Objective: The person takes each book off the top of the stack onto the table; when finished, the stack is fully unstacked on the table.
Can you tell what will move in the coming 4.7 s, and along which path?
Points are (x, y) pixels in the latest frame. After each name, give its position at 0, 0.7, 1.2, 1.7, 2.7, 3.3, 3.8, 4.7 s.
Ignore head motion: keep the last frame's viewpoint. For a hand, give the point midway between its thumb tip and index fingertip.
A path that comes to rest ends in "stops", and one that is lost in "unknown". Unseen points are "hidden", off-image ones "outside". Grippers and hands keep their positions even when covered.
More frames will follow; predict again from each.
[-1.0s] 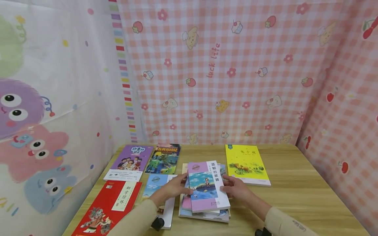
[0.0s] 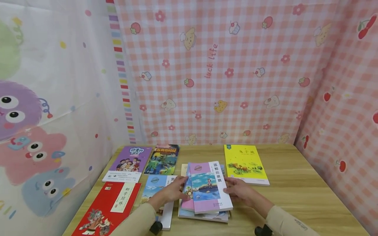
pink book with blue whale sea cover: (210, 187) (212, 186) (216, 179) (240, 170) hidden (281, 167) stops
pink book with colorful balloon cover: (189, 191) (189, 191) (189, 191) (189, 191) (189, 191) (189, 191) (189, 191) (210, 190)
right hand: (221, 181) (221, 179) (227, 172) (249, 165) unknown

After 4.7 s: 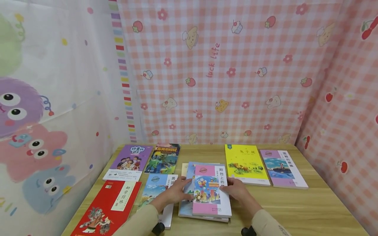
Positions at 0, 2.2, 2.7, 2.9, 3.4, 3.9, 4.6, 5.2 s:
pink book with colorful balloon cover: (211, 189) hidden hidden hidden (310, 212) stops
blue fairy tale book with girl on cover: (187, 205) (187, 205) (187, 205) (187, 205) (187, 205) (187, 205) (187, 205) (200, 191)

